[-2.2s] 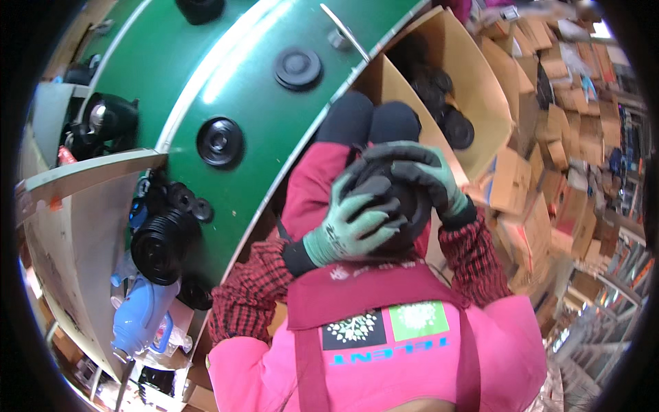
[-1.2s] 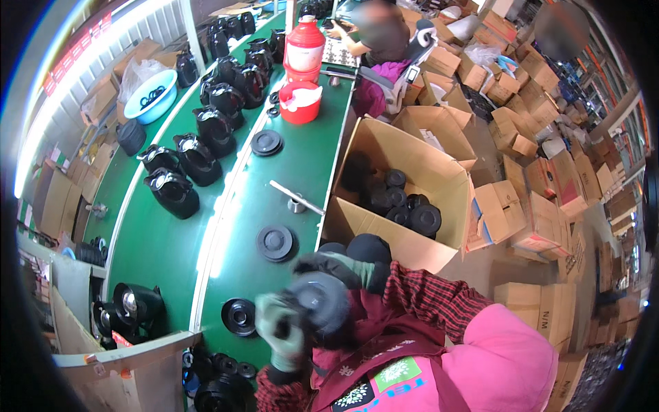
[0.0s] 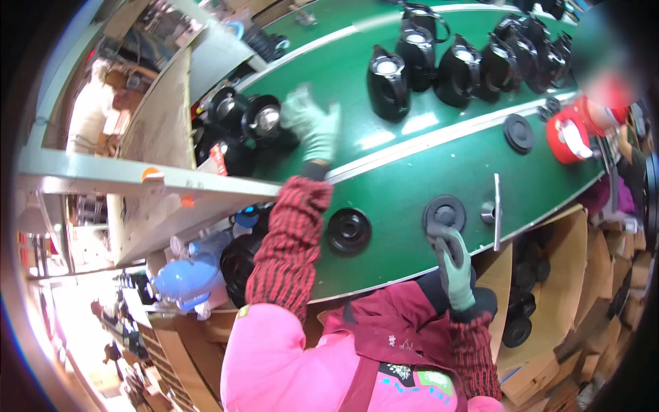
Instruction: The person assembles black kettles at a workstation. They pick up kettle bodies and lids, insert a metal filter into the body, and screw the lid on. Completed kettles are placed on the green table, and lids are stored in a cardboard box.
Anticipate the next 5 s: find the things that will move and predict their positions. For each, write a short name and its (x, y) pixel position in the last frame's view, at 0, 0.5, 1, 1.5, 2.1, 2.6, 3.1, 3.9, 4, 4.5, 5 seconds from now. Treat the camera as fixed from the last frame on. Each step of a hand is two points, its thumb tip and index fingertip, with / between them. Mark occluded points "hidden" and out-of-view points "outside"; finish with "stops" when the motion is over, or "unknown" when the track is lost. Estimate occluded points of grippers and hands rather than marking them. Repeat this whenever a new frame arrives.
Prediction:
black kettle: (270, 122) (364, 156) (429, 271) (399, 307) (391, 307) (345, 264) (372, 278) (394, 312) (398, 310) (406, 321) (402, 337)
round black lid: (444, 215) (444, 215) (444, 215) (444, 215) (444, 215) (441, 211) (445, 287) (451, 332) (460, 338) (465, 355) hidden
left hand: (331, 100)/(304, 89) (352, 202)/(365, 191) (381, 307)/(395, 266) (371, 317)/(383, 296) (357, 322)/(370, 302) (360, 298)/(365, 282) (363, 305)/(372, 287) (376, 305)/(388, 279) (370, 312)/(385, 282) (380, 306)/(388, 285) (394, 331)/(414, 308)
right hand: (434, 243)/(430, 231) (393, 262)/(410, 220) (462, 338)/(487, 317) (445, 346)/(450, 325) (438, 321)/(439, 312) (425, 210)/(457, 183) (434, 314)/(457, 253) (467, 314)/(454, 288) (471, 323)/(465, 292) (479, 341)/(467, 307) (471, 319)/(447, 306)

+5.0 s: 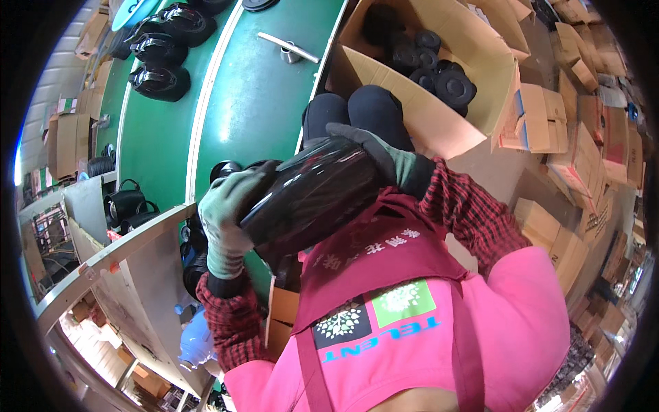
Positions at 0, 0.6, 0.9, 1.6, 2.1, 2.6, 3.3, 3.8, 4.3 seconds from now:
black kettle: (312, 198) (332, 185) (350, 168) (385, 123) (350, 157) stops
round black lid: hidden hidden hidden (426, 83) (344, 143) (338, 139) stops
metal T-handle wrench: (289, 50) (289, 50) (289, 50) (289, 50) (295, 45) (336, 120) (321, 135) (313, 143) (309, 162)
left hand: (274, 199)/(259, 166) (301, 194)/(288, 147) (354, 223)/(326, 181) (355, 223)/(340, 188) (352, 189)/(329, 125) (325, 118)/(316, 101) (311, 120)/(309, 103) (303, 122)/(300, 138) (305, 159)/(298, 158)
right hand: (337, 119)/(315, 137) (362, 136)/(332, 141) (374, 143)/(348, 137) (394, 92)/(379, 74) (293, 57)/(308, 39) (350, 119)/(339, 106) (273, 177)/(244, 126) (286, 128)/(278, 124) (282, 137)/(292, 134)

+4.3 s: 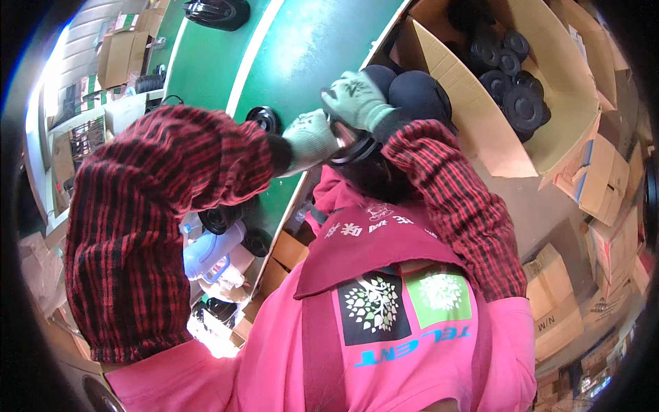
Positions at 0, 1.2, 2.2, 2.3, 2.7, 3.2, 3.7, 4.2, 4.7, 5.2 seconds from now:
black kettle: (371, 167) (298, 125) (206, 42) stops
round black lid: (355, 147) (269, 116) hidden hidden hidden hidden hidden hidden hidden hidden
metal T-handle wrench: (343, 132) (326, 23) (337, 19) stops
black kettle: (523, 108) (523, 108) (523, 108) (523, 108) (514, 123) (506, 127) (505, 77) (453, 23) (486, 39) (473, 30)
left hand: (337, 129)/(332, 125) (301, 146)/(279, 119) (231, 58)/(238, 58) (253, 50)/(259, 48) (521, 113)/(494, 73) (504, 122)/(502, 92) (496, 76)/(495, 49) (437, 20)/(437, 11) outside/(472, 29) (470, 2)/outside
right hand: (320, 100)/(335, 98) (352, 44)/(357, 27) (557, 78)/(554, 78) (563, 91)/(559, 92) (531, 102)/(518, 104) (526, 118)/(523, 112) (543, 91)/(534, 86) (518, 64)/(513, 61) (520, 40)/(515, 38) (511, 48)/(499, 41)

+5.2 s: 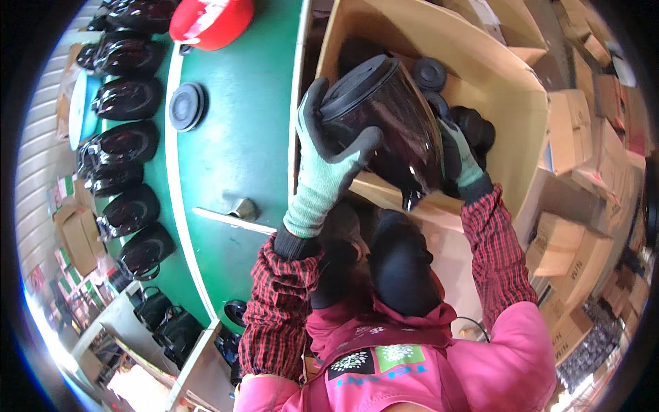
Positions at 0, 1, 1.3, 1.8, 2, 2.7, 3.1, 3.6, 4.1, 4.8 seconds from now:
black kettle: (383, 126) (207, 103) (209, 97) stops
stack of black lids: (429, 148) (429, 148) (429, 148) (399, 137) (394, 143) (400, 145) (397, 144) (389, 135) (394, 140) (439, 148)
left hand: (365, 129)/(316, 85) (153, 104)/(145, 91) (331, 117)/(299, 81) (403, 128)/(379, 115) (395, 139)/(370, 124) (397, 145)/(378, 124) (394, 148)/(385, 129) (386, 132)/(381, 121) (396, 141)/(365, 121) (432, 238)/(384, 147)
right hand: (434, 120)/(417, 116) (347, 103)/(333, 114) (429, 94)/(434, 95) (464, 124)/(469, 110) (463, 132)/(470, 111) (408, 127)/(404, 120) (395, 123)/(389, 124) (391, 128)/(384, 127) (389, 139)/(379, 131) (421, 135)/(409, 121)

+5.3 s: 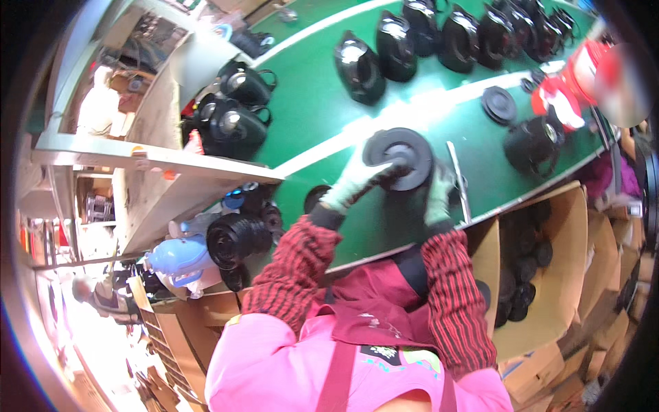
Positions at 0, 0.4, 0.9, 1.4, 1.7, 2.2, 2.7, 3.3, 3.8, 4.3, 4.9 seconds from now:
black kettle: (533, 144) (533, 144) (533, 144) (546, 131) (536, 148) (531, 159) stops
black kettle: (245, 83) (245, 83) (257, 82) (302, 114) (293, 127) (335, 269) (357, 297) (326, 256) (327, 253) (347, 280) (341, 277)
round black lid: (399, 159) (403, 155) (400, 157) (400, 157) (400, 157) (400, 157) (400, 157) (395, 157) (394, 240) (386, 308) (379, 278)
left hand: (402, 166)/(391, 135) (318, 96)/(303, 88) (262, 79)/(261, 74) (290, 121)/(289, 96) (286, 151)/(289, 125) (272, 287)/(270, 272) (327, 302)/(340, 274) (334, 278)/(329, 257) (322, 279)/(323, 254) (324, 276)/(328, 258) (318, 287)/(320, 269)
right hand: (437, 164)/(432, 158) (395, 185)/(414, 149) (429, 312)/(463, 364) (564, 149)/(571, 142) (541, 148)/(552, 132) (362, 302)/(356, 286) (387, 354)/(401, 336) (371, 205)/(372, 156) (354, 276)/(383, 201) (368, 336)/(401, 285) (429, 212)/(466, 201)

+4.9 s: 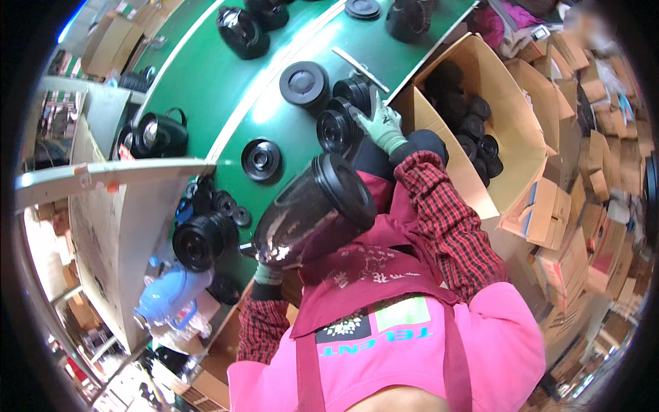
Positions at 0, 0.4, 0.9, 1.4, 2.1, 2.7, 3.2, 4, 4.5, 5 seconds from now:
black kettle: (312, 213) (302, 196) (315, 201) (331, 215) (344, 222) (356, 202) (357, 196) (393, 193) (412, 206) (447, 176)
round black lid: (346, 192) (328, 166) (374, 174) (383, 215) (392, 222) (414, 187) (428, 192) hidden hidden (477, 149)
left hand: (299, 237)/(289, 218) (291, 231)/(282, 213) (289, 239)/(284, 217) (300, 246)/(298, 212) (304, 222)/(308, 201) (313, 192)/(313, 160) (283, 188)/(294, 177) (372, 194)/(367, 138) (403, 239)/(410, 219) (372, 255)/(375, 233)
right hand: (352, 110)/(379, 88) (365, 110)/(373, 107) (370, 190)/(359, 144) (369, 250)/(365, 188) (378, 259)/(377, 187) (417, 153)/(390, 138) (446, 168)/(421, 128) (418, 173)/(401, 155) (424, 189)/(401, 168) (464, 160)/(457, 129)

